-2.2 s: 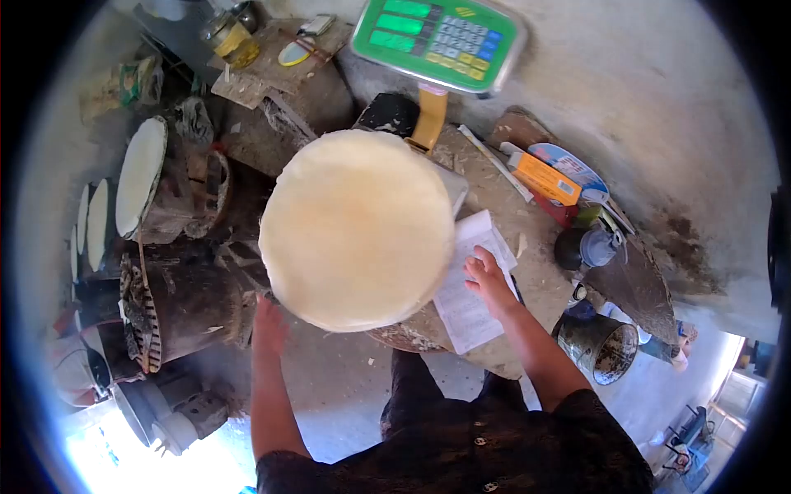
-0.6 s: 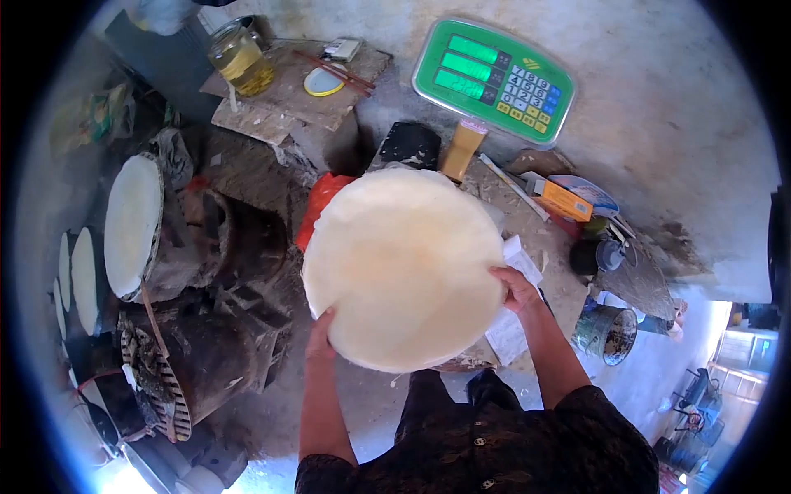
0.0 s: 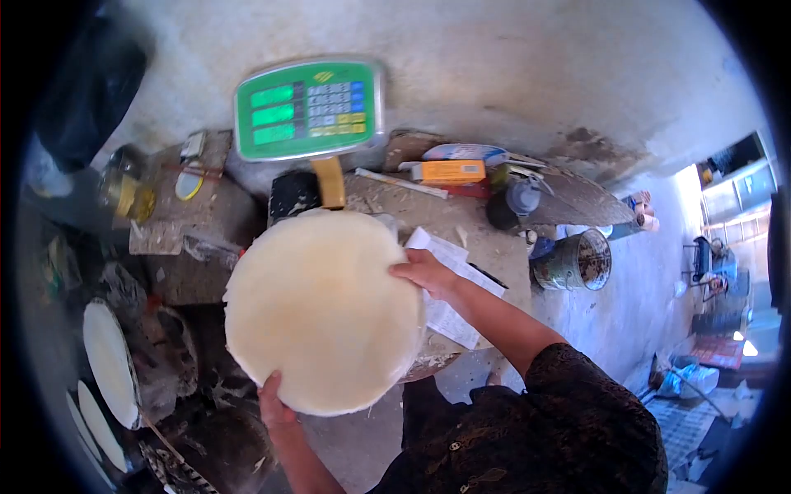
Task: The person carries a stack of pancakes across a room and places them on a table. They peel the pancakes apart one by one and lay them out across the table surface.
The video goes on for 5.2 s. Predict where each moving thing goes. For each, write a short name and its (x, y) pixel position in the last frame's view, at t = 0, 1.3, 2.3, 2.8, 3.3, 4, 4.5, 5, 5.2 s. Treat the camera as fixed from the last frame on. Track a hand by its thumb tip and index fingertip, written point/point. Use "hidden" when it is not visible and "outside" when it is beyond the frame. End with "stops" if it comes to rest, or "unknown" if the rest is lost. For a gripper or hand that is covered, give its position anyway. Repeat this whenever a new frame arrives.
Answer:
stack of thin round pancakes: (325, 311) (682, 383) (714, 313) (715, 267) (719, 245) (720, 211) (721, 200) (718, 181) (718, 179)
left hand: (277, 374)/(274, 357) (691, 357)/(685, 356) (717, 291)/(713, 293) (717, 251)/(714, 252) (719, 229)/(716, 231) (719, 200)/(717, 200) (719, 190)/(717, 190) (716, 172)/(714, 172) (716, 170)/(714, 170)
right hand: (390, 270)/(385, 264) (683, 409)/(679, 407) (717, 336)/(715, 336) (719, 285)/(717, 284) (724, 260)/(722, 260) (725, 222)/(724, 223) (726, 208)/(725, 208) (723, 188)/(722, 189) (723, 187)/(722, 187)

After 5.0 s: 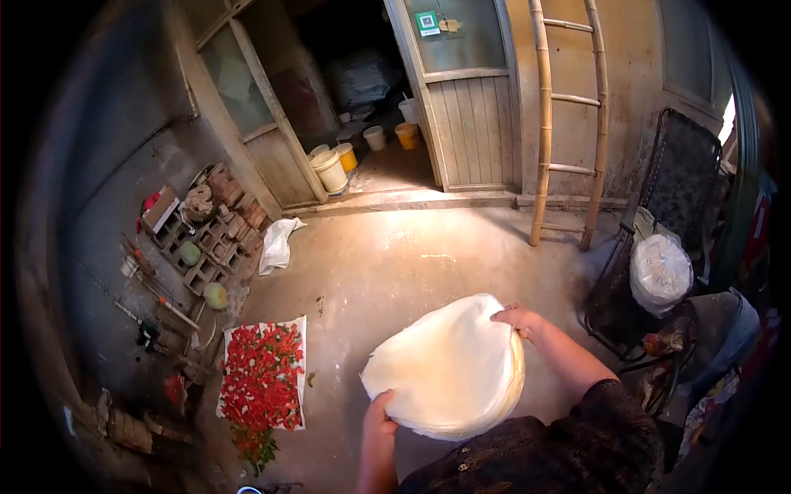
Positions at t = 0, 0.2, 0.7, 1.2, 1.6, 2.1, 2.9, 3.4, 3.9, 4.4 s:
stack of thin round pancakes: (447, 369) (433, 301) (369, 199) (365, 153) (363, 132) (371, 105) (432, 82) (468, 80) (510, 74) (555, 73)
left hand: (392, 392)/(394, 384) (381, 313)/(386, 311) (336, 208)/(341, 210) (341, 156)/(347, 159) (346, 141)/(346, 139) (355, 103)/(359, 105) (420, 80)/(423, 82) (462, 75)/(465, 78) (503, 68)/(506, 71) (549, 66)/(551, 70)
right hand: (493, 317)/(491, 318) (472, 257)/(472, 260) (392, 177)/(394, 181) (385, 138)/(388, 141) (377, 120)/(383, 124) (387, 102)/(389, 105) (446, 79)/(447, 83) (480, 79)/(481, 82) (523, 77)/(523, 80) (566, 76)/(566, 79)

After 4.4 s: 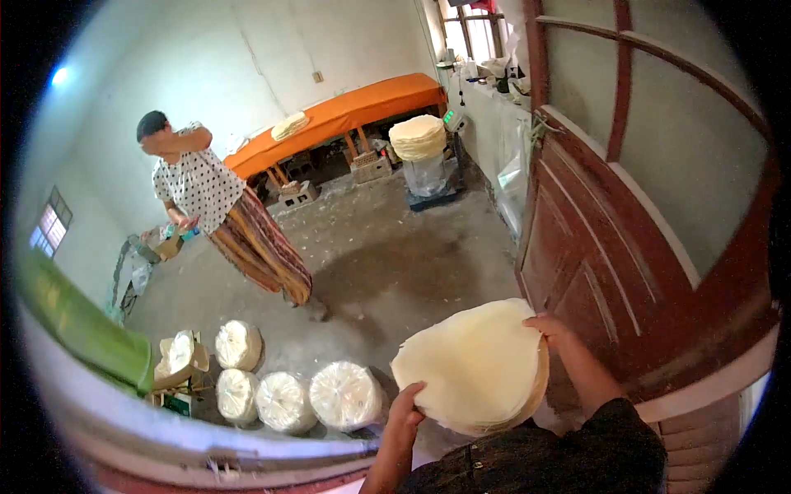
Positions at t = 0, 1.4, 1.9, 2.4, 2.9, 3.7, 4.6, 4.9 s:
stack of thin round pancakes: (473, 367) (350, 181) (332, 152) (328, 129) (326, 120) (325, 108) stops
left hand: (423, 385)/(424, 379) (321, 165)/(323, 170) (307, 138)/(310, 142) (307, 116)/(309, 118) (304, 109)/(306, 111) (305, 101)/(307, 102) (274, 132)/(276, 137) (277, 130)/(278, 134)
right hand: (523, 323)/(518, 326) (360, 145)/(364, 150) (340, 122)/(342, 124) (335, 101)/(336, 103) (330, 95)/(331, 97) (335, 86)/(336, 88) (308, 112)/(312, 116) (307, 114)/(310, 119)

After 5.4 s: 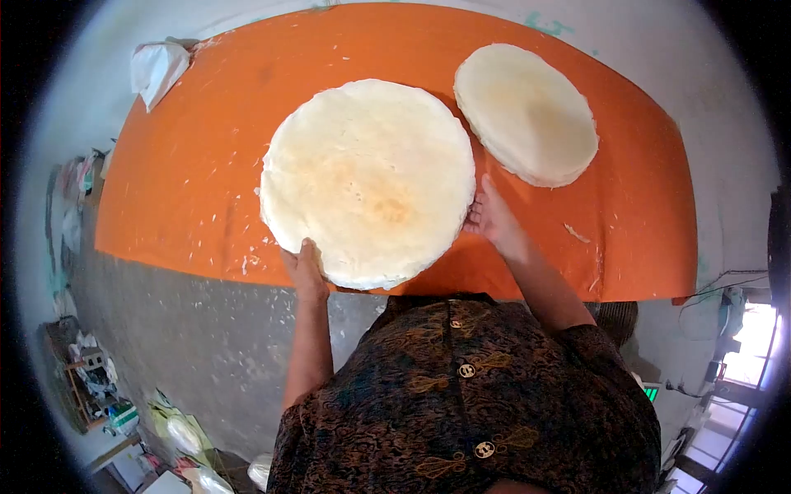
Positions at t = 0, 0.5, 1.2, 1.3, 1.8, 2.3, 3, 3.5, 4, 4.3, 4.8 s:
thick stack of round pancakes: (367, 184) (368, 185) (362, 180) (362, 180) (365, 179) (366, 178) (369, 178) (413, 244) (568, 370) (611, 402) (638, 418)
left hand: (307, 241)/(292, 230) (297, 281)/(307, 278) (303, 280)/(344, 264) (292, 275)/(331, 257) (259, 248)/(305, 233) (254, 204)/(288, 196) (287, 208)/(298, 205) (312, 299)/(325, 275) (549, 405)/(547, 371) (621, 405)/(615, 388) (657, 387)/(650, 383)
right hand: (485, 173)/(460, 191) (479, 164)/(453, 174) (445, 177)/(437, 174) (446, 176)/(437, 175) (457, 187)/(445, 191) (471, 159)/(448, 169) (455, 167)/(444, 169) (489, 231)/(478, 221) (599, 370)/(593, 360) (617, 423)/(615, 416) (631, 452)/(629, 447)

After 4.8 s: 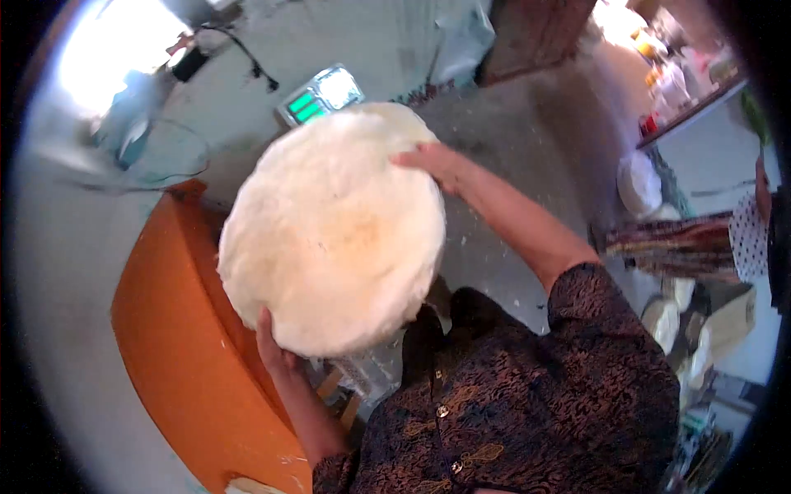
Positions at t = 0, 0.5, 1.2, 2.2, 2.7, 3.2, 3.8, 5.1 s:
stack of thin round pancakes: (253, 488) (253, 488) (253, 488) (253, 488) (253, 488) (253, 488) (253, 488) outside
thick stack of round pancakes: (331, 232) (364, 146) (371, 163) (352, 158) stops
left hand: (265, 312)/(275, 297) (301, 206)/(309, 205) (325, 207)/(331, 214) (347, 185)/(322, 168) (328, 203)/(307, 189) (362, 373)/(361, 373) (390, 476)/(392, 471) outside
right hand: (394, 161)/(388, 158) (410, 99)/(407, 102) (417, 123)/(419, 127) (418, 193)/(419, 160) (453, 192)/(457, 172) (392, 283)/(384, 271) (316, 448)/(304, 439) (240, 467)/(241, 461)

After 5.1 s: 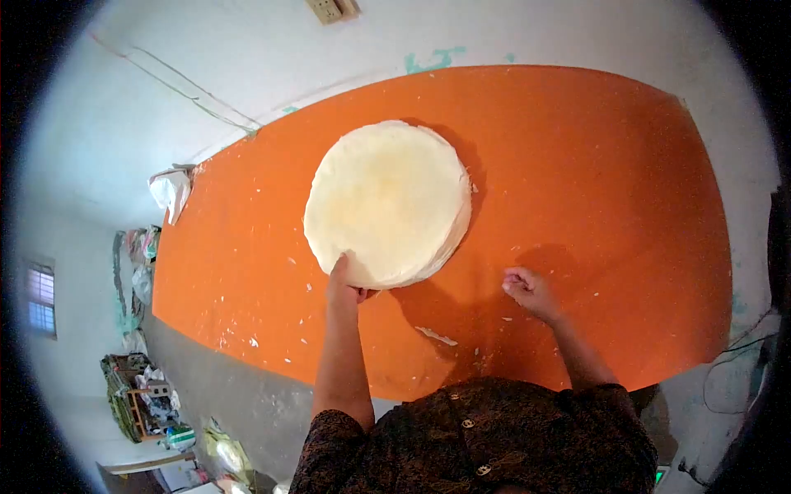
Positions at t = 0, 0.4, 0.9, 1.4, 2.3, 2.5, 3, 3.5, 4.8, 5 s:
stack of thin round pancakes: (388, 204) (387, 204) (374, 211) (351, 251) (307, 323) (305, 325) (313, 318) (330, 318) (302, 323) (302, 323)
single thin round pancake: hidden hidden hidden hidden (278, 336) (273, 340) (272, 340) (287, 285) (406, 340) (406, 340)
left hand: (343, 258)/(353, 258) (343, 254)/(349, 253) (338, 256)/(347, 249) (318, 297)/(323, 287) (289, 367)/(300, 354) (287, 367)/(300, 354) (299, 360)/(308, 350) (299, 362)/(310, 350) (290, 367)/(300, 359) (293, 368)/(300, 358)
right hand: (506, 286)/(507, 275) (519, 283)/(519, 271) (521, 346)/(527, 335) (433, 377)/(446, 361) (307, 376)/(311, 363) (302, 374)/(309, 366) (301, 377)/(294, 362) (372, 222)/(379, 212) (307, 384)/(301, 364) (305, 381)/(301, 364)

